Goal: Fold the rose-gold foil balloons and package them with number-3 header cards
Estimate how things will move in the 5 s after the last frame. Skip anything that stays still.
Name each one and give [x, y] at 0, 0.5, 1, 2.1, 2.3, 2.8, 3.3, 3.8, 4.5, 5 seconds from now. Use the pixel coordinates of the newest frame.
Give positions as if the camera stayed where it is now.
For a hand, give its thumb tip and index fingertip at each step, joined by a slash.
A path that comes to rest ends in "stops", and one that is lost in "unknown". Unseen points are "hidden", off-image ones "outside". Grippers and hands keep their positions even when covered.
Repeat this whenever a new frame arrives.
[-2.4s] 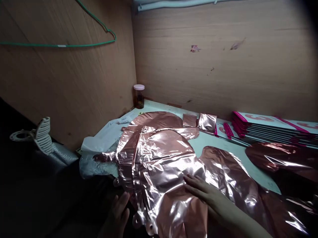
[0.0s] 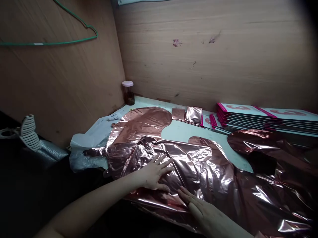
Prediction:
rose-gold foil number balloon: [171, 172] [167, 168] [167, 172] [169, 176] [167, 172] [166, 180] [163, 183] [172, 185] [174, 187] [169, 186]
left hand: [170, 191]/[175, 168] [137, 173]/[137, 179] [139, 171]/[138, 169] [169, 190]/[168, 167] [170, 191]/[166, 168] [166, 190]/[158, 189] [130, 171]/[131, 158] [168, 191]/[165, 168] [165, 193]/[164, 170] [165, 196]/[164, 171]

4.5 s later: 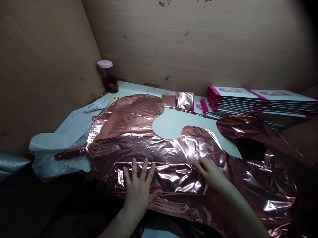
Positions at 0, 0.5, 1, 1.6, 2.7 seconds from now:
rose-gold foil number balloon: [166, 178] [162, 179] [162, 179] [159, 186] [162, 195]
left hand: [158, 186]/[155, 164] [158, 189]/[156, 165] [150, 156]/[163, 155] [151, 199]/[159, 193] [151, 203]/[160, 196]
right hand: [196, 161]/[201, 170] [163, 190]/[160, 169] [180, 202]/[169, 183] [175, 202]/[160, 193] [177, 208]/[165, 192]

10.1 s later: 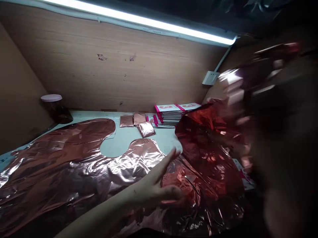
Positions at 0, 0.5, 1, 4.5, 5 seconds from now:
rose-gold foil number balloon: hidden [145, 176] [123, 166] [105, 170] [116, 177]
left hand: [183, 191]/[175, 151] [101, 157]/[96, 158] [100, 143]/[95, 147] unknown

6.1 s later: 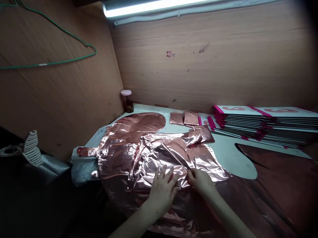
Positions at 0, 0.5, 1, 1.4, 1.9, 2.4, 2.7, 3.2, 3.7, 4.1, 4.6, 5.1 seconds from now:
rose-gold foil number balloon: [169, 165] [174, 172] [172, 174] [174, 176] [182, 174] [177, 174] [179, 174] [178, 186] [178, 190] [178, 192] [172, 207] [169, 209]
left hand: [175, 186]/[179, 173] [174, 202]/[168, 170] [144, 187]/[146, 184] [148, 169]/[146, 174] [180, 189]/[182, 172] [168, 186]/[165, 164] [166, 183]/[165, 164] [143, 173]/[140, 161] [169, 189]/[172, 170] [163, 171]/[171, 161] [163, 227]/[172, 214] [160, 227]/[168, 220]
right hand: [188, 170]/[189, 179] [190, 194]/[184, 178] [205, 191]/[202, 194] [200, 180]/[198, 185] [203, 178]/[202, 179] [199, 177]/[201, 164] [174, 146]/[174, 150] [178, 197]/[171, 195] [179, 198]/[176, 182] outside/[187, 205] [193, 236]/[176, 224] outside/[172, 231]

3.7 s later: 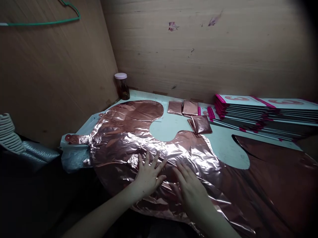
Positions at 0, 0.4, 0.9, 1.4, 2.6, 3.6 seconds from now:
rose-gold foil number balloon: [171, 178] [171, 180] [165, 193] [162, 196] [161, 178] [157, 163]
left hand: [162, 177]/[167, 160] [158, 160]/[166, 151] [155, 211]/[164, 201] [152, 211]/[160, 206] [155, 215]/[161, 180] [149, 169]/[146, 158]
right hand: [172, 185]/[170, 171] [181, 223]/[179, 192] [183, 219]/[168, 209] [180, 227]/[163, 216] [167, 201]/[162, 176] [167, 162]/[162, 153]

